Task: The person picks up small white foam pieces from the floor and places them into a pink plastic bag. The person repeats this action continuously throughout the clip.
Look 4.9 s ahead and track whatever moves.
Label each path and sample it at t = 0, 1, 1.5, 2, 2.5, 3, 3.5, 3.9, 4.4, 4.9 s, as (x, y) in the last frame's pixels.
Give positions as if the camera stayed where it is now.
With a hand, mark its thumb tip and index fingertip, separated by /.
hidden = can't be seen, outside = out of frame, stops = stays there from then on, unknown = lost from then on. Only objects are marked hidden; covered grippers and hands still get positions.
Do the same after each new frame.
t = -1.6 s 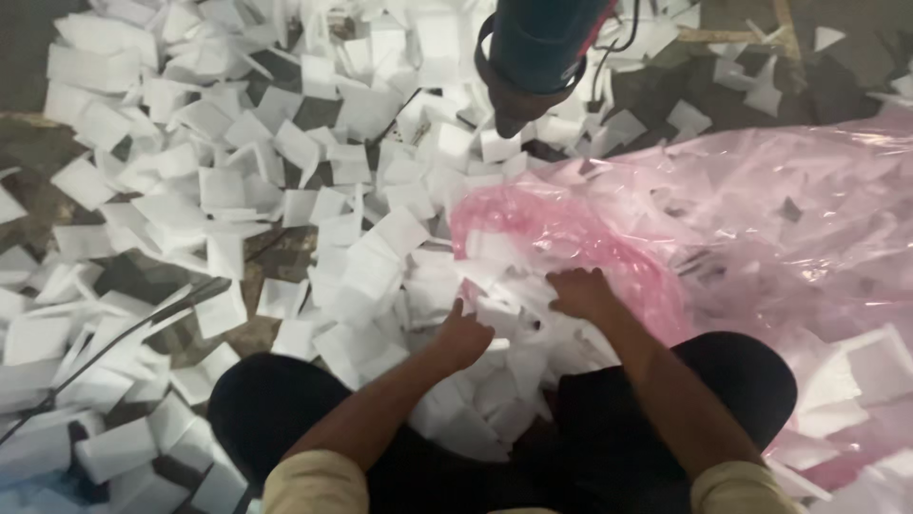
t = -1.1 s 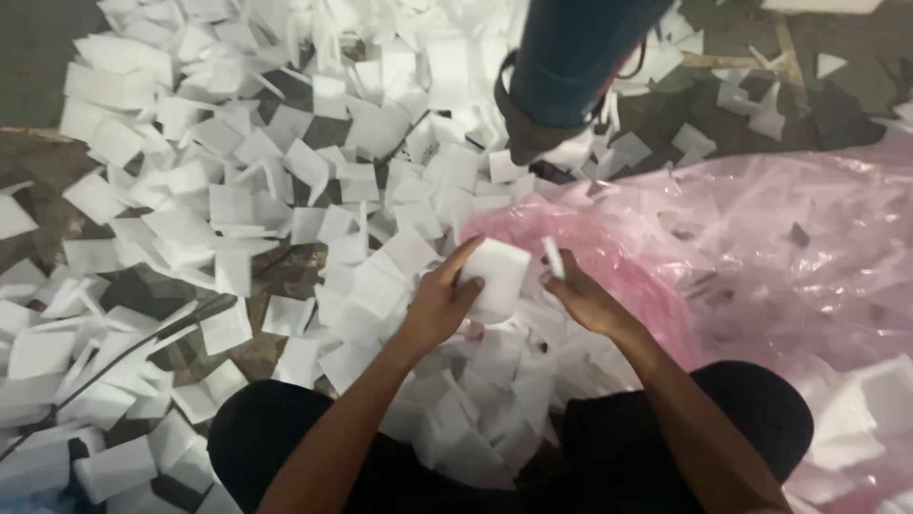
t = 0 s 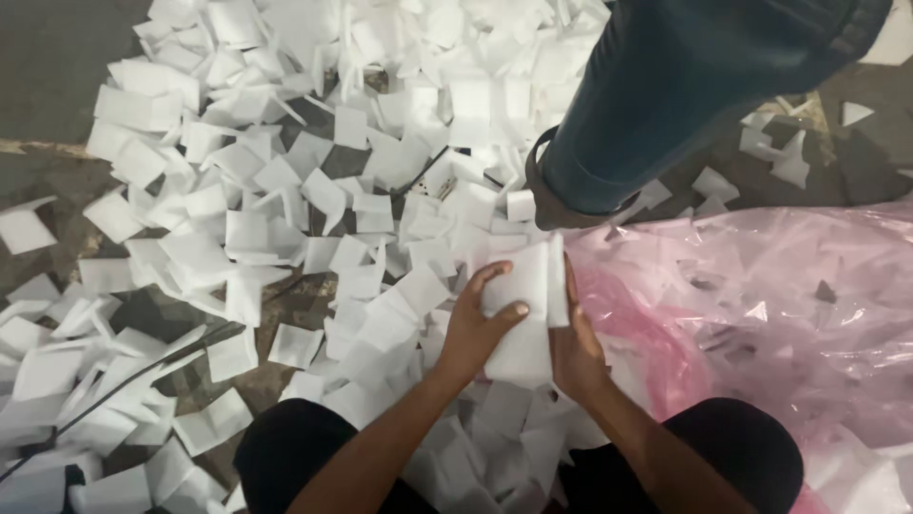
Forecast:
white folded foam piece: (518, 314) (511, 306) (510, 314) (512, 250) (521, 285) (557, 296) hidden hidden hidden hidden
white foam triangle: (558, 281) (549, 295) (553, 315) (557, 268) (556, 281) hidden hidden hidden hidden hidden
white folded foam piece: hidden hidden hidden hidden hidden hidden hidden hidden (499, 321) (527, 333)
left hand: (524, 308)/(508, 268) (522, 335)/(504, 278) (523, 319)/(490, 256) (520, 238)/(492, 202) (528, 270)/(506, 234) (521, 323)/(500, 275) (464, 377)/(456, 359) (458, 374)/(456, 368) (479, 317)/(465, 274) (525, 352)/(499, 295)
right hand: (577, 301)/(558, 263) (521, 358)/(557, 284) (551, 335)/(552, 290) (578, 259)/(541, 250) (565, 301)/(556, 263) (651, 288)/(665, 251) (607, 323)/(599, 311) (543, 332)/(544, 298) (621, 312)/(606, 283) (565, 341)/(559, 304)

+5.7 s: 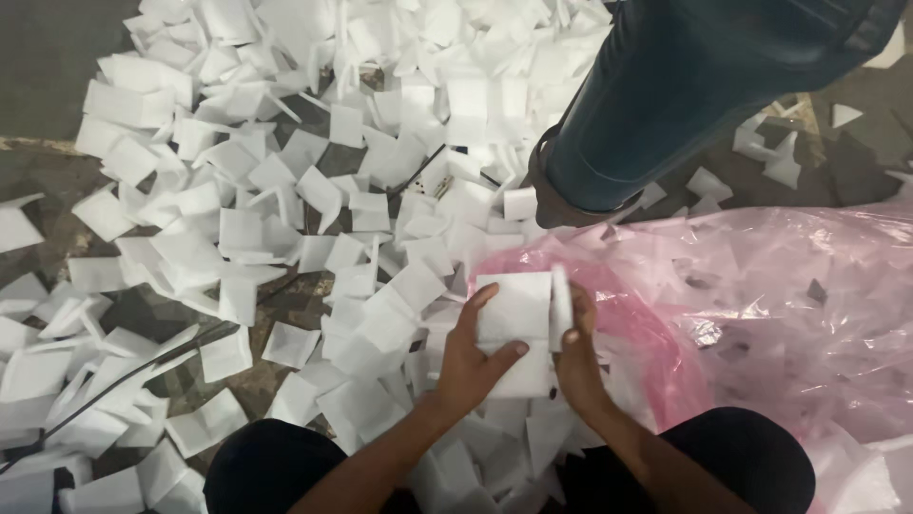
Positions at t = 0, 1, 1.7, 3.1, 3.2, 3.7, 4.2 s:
white folded foam piece: (515, 328) (512, 266) (514, 304) (518, 283) (514, 294) (642, 243) hidden
white foam triangle: (561, 303) (552, 249) (552, 295) (553, 278) (550, 289) hidden hidden
left hand: (524, 346)/(497, 286) (517, 252)/(495, 214) (522, 359)/(503, 279) (522, 269)/(499, 229) (520, 284)/(497, 242) (492, 324)/(482, 289) (447, 361)/(445, 361)
right hand: (567, 329)/(554, 292) (571, 246)/(538, 236) (534, 356)/(566, 284) (548, 300)/(547, 259) (534, 319)/(555, 268) (694, 255)/(694, 235) (563, 347)/(553, 330)

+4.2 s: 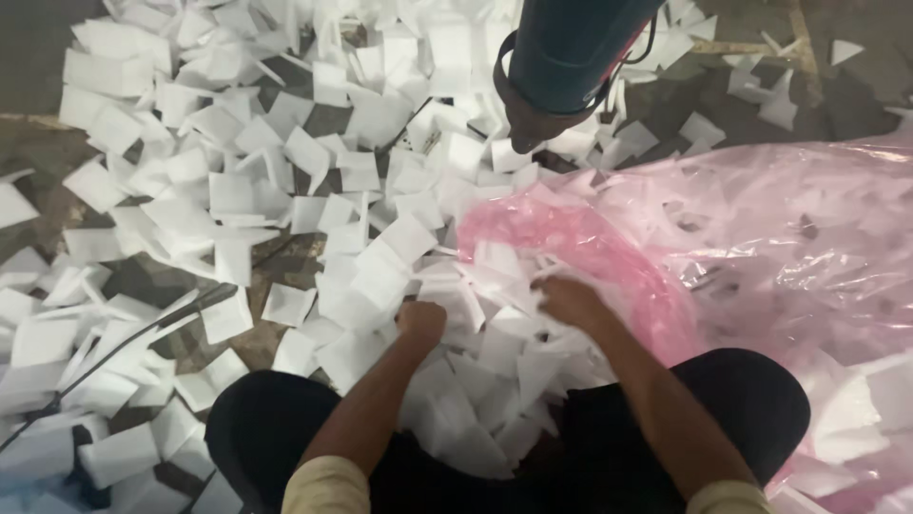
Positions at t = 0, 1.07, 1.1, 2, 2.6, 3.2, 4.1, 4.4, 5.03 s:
white folded foam piece: hidden (480, 277) (480, 277) (480, 205) (476, 259) (478, 267) (484, 244) (475, 266) (523, 286)
white foam triangle: hidden (523, 258) (520, 258) (523, 203) (513, 244) (517, 265) (519, 242) (508, 253) hidden
left hand: (433, 322)/(432, 323) (456, 277)/(465, 252) (459, 279)/(463, 250) (487, 195)/(469, 155) (483, 285)/(462, 228) (484, 257)/(454, 203) (482, 228)/(468, 193) (468, 267)/(460, 233) (490, 289)/(480, 245)
right hand: (545, 303)/(535, 287) (531, 276)/(533, 253) (527, 278)/(530, 252) (540, 194)/(513, 186) (495, 306)/(525, 239) (523, 281)/(519, 242) (510, 270)/(530, 220) (505, 307)/(526, 247) (542, 267)/(543, 226)

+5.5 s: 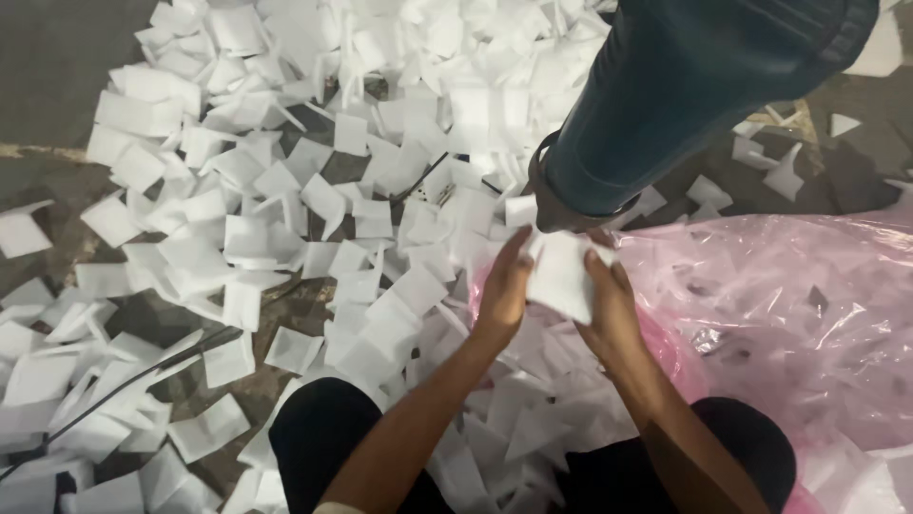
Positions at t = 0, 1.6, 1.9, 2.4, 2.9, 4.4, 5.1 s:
white folded foam piece: hidden hidden hidden (485, 346) (517, 348) (514, 288) (501, 331)
white foam triangle: hidden hidden hidden (535, 319) (549, 383) (555, 267) (535, 318)
left hand: (526, 260)/(526, 229) (395, 320)/(359, 302) (433, 328)/(412, 336) (471, 332)/(478, 302) (482, 343)/(472, 306) (515, 270)/(493, 233) (518, 381)/(494, 314)
right hand: (592, 254)/(582, 237) (551, 315)/(549, 299) (508, 335)/(507, 312) (539, 323)/(536, 303) (531, 398)/(543, 346) (579, 265)/(532, 252) (539, 364)/(546, 310)

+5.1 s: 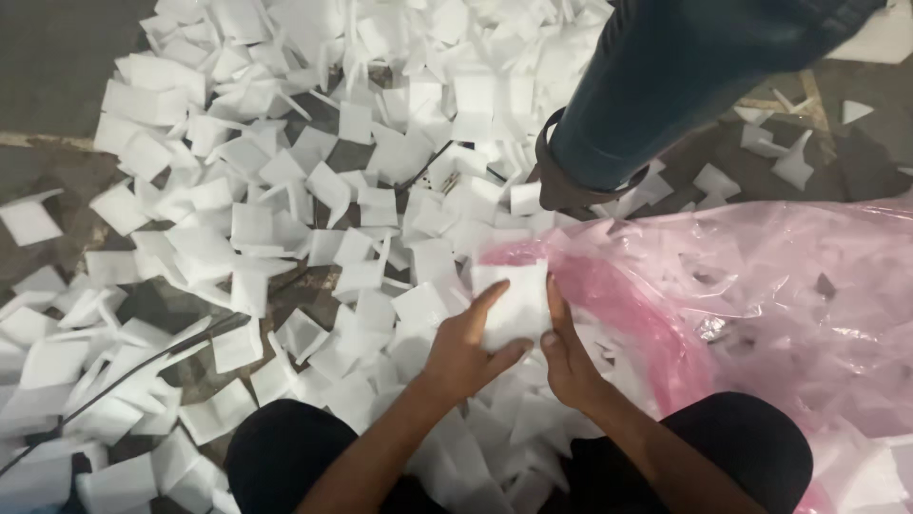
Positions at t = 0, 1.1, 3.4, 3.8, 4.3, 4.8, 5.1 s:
white foam triangle: (544, 288) (548, 321) hidden hidden hidden hidden hidden
white folded foam piece: hidden hidden hidden (491, 338) (514, 311) (520, 321) (516, 296)
white foam triangle: hidden hidden hidden (554, 303) (581, 298) (556, 297) (552, 265)
left hand: (527, 347)/(504, 284) (511, 307)/(479, 253) (450, 335)/(451, 327) (474, 343)/(485, 296) (506, 323)/(496, 290) (527, 336)/(509, 287) (520, 294)/(502, 254)
right hand: (548, 334)/(554, 283) (549, 331)/(544, 289) (577, 313)/(573, 296) (559, 314)/(565, 294) (590, 320)/(584, 275) (571, 319)/(539, 307) (573, 284)/(538, 276)

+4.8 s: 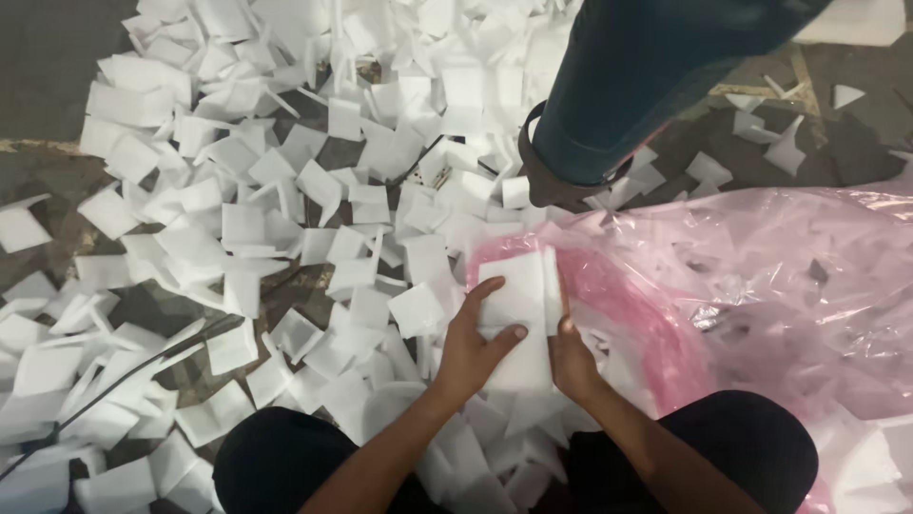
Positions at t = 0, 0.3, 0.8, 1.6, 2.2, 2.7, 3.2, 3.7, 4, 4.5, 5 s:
white folded foam piece: (515, 316) (510, 290) (514, 263) (504, 285) (501, 299) (505, 205) (527, 268) (558, 303) hidden hidden hidden
white foam triangle: (552, 290) (546, 258) (554, 247) (543, 287) (545, 308) (553, 229) (562, 266) hidden hidden hidden hidden
left hand: (522, 330)/(503, 281) (514, 288)/(496, 248) (525, 256)/(507, 216) (515, 338)/(477, 252) (507, 288)/(475, 241) (511, 187)/(478, 152) (533, 253)/(504, 205) (487, 296)/(474, 268) (453, 311)/(442, 299) (481, 350)/(481, 322) (502, 315)/(504, 294)
right hand: (567, 311)/(535, 300) (568, 277)/(533, 270) (568, 247)/(551, 224) (533, 331)/(552, 275) (555, 306)/(530, 284) (567, 207)/(535, 217) (557, 298)/(569, 249) (618, 296)/(618, 263) (824, 263)/(834, 240) (573, 384)/(567, 365) (620, 314)/(615, 283)

